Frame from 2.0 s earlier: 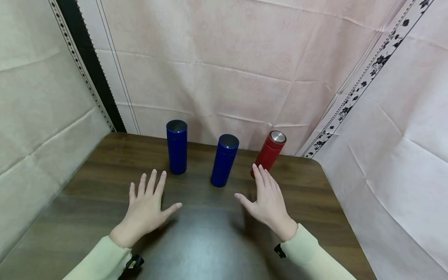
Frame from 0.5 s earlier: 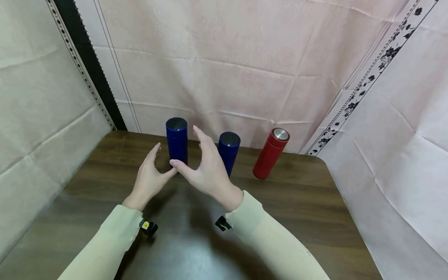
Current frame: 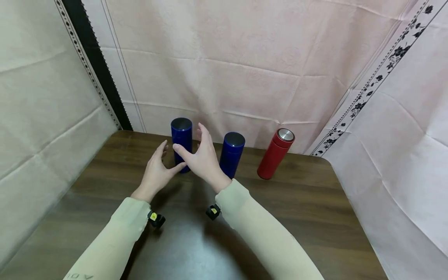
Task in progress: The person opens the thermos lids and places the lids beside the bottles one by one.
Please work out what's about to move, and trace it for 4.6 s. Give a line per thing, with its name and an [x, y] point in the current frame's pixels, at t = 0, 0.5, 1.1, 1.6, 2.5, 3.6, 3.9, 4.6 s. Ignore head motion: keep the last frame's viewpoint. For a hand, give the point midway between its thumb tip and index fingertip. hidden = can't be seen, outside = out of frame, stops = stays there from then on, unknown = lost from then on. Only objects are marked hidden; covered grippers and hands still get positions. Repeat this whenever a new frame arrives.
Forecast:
blue thermos bottle: [183, 148] [183, 148] [183, 151] [184, 155] [193, 183] [193, 188] [200, 192] [201, 192]
blue thermos lid with black top: [181, 126] [181, 126] [184, 129] [187, 137] [209, 171] [227, 179] [231, 182] [232, 181]
left hand: [174, 151] [175, 147] [180, 146] [181, 152] [197, 181] [205, 185] [210, 190] [211, 190]
right hand: [186, 133] [186, 129] [181, 129] [182, 138] [205, 172] [218, 177] [220, 179] [222, 179]

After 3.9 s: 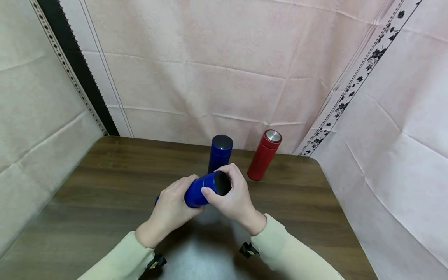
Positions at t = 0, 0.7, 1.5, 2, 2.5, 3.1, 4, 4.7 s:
blue thermos bottle: [189, 195] [190, 195] [189, 199] [178, 189] [178, 191] [180, 193] [177, 193] [179, 196]
blue thermos lid with black top: [218, 184] [219, 182] [215, 186] [210, 183] [210, 185] [211, 186] [211, 190] [212, 190]
left hand: [199, 192] [200, 192] [198, 196] [190, 188] [190, 191] [192, 193] stops

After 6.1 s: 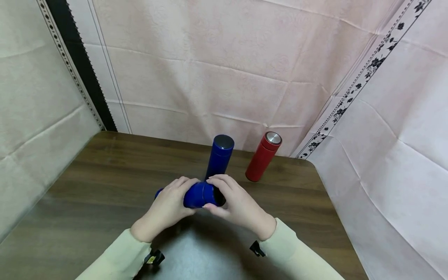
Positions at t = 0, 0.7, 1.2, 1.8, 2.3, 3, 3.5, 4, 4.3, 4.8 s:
right hand: [205, 194] [212, 187] [211, 193] [214, 189] [213, 192] [212, 189] [210, 191] [208, 192] [212, 186] [209, 192]

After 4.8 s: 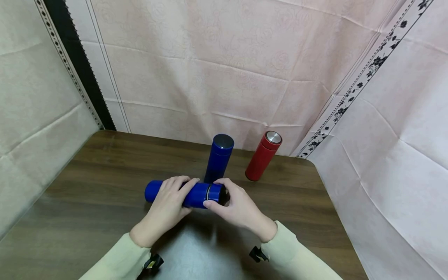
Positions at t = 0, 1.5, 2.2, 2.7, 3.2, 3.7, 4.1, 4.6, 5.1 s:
blue thermos bottle: [178, 194] [176, 191] [176, 191] [171, 189] [172, 187] [173, 169] [170, 160] [163, 154] [161, 152]
blue thermos lid with black top: [218, 194] [217, 191] [218, 191] [222, 190] [221, 193] [212, 195] [196, 195] [186, 195] [188, 199]
left hand: [195, 194] [193, 192] [190, 192] [182, 188] [181, 187] [178, 168] [173, 151] [164, 144] [160, 144]
right hand: [209, 193] [210, 191] [211, 190] [214, 190] [213, 192] [204, 193] [191, 192] [181, 194] [184, 198]

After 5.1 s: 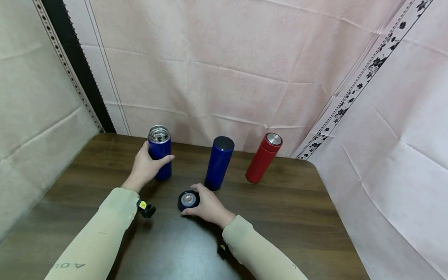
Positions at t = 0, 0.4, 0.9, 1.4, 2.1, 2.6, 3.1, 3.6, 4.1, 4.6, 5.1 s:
right hand: [184, 200] [182, 202] [181, 203] [181, 202] [214, 188] [227, 181] [236, 175] [237, 165] [232, 151] [223, 148] [219, 154]

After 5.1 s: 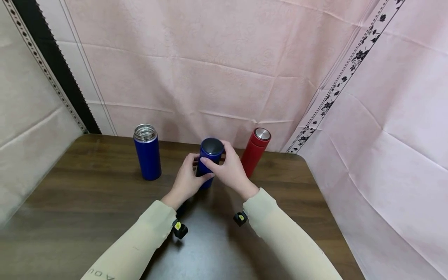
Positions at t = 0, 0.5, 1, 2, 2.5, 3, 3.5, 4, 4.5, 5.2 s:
blue thermos bottle: [208, 165] [208, 168] [208, 170] [198, 176] [201, 181] stops
left hand: [206, 164] [207, 169] [209, 172] [200, 176] [201, 180] [202, 182] [201, 182] [203, 179] [206, 180] [202, 182]
right hand: [207, 151] [209, 158] [213, 159] [216, 168] [215, 172] [216, 174] [216, 174] [217, 164] [216, 166] [214, 169]

